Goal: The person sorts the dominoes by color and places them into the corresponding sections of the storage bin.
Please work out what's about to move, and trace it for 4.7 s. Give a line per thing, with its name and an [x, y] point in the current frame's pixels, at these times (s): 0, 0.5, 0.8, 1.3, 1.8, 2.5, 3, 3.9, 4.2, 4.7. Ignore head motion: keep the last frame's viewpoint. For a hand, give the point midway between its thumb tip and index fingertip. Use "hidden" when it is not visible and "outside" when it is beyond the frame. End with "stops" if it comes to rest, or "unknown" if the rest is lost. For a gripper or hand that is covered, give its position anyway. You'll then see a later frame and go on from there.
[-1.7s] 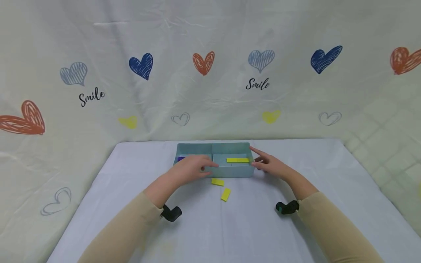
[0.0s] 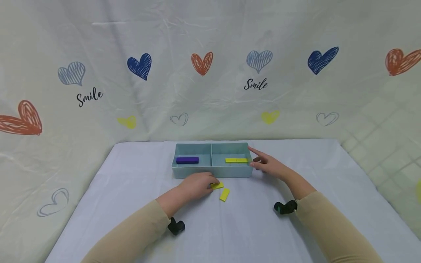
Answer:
yellow domino: [217, 186] [216, 186] [217, 182] [219, 171] [228, 159] [238, 154] [242, 157] stops
left hand: [221, 188] [220, 188] [221, 185] [222, 174] [232, 162] [242, 156] [245, 158] stops

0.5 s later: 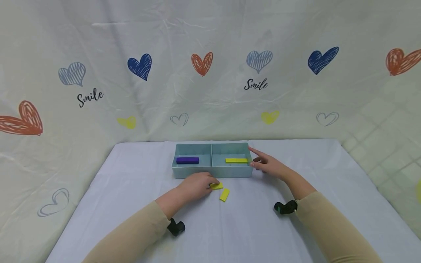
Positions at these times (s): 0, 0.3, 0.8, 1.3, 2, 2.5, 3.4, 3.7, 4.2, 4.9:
yellow domino: [216, 186] [218, 182] [220, 171] [229, 160] [238, 154] [242, 157] stops
left hand: [221, 188] [221, 185] [223, 175] [232, 162] [242, 156] [245, 159] [247, 160] [249, 159] [247, 158] [237, 166]

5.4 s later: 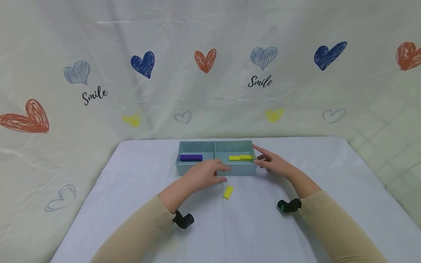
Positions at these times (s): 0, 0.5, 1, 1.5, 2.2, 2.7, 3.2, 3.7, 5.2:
yellow domino: [228, 192] [228, 192] [228, 193] [228, 191] [228, 190] [228, 190] [230, 182] [229, 164] [235, 156]
left hand: [235, 178] [233, 190] [235, 196] [234, 194] [234, 193] [233, 193] [235, 185] [234, 168] [240, 157]

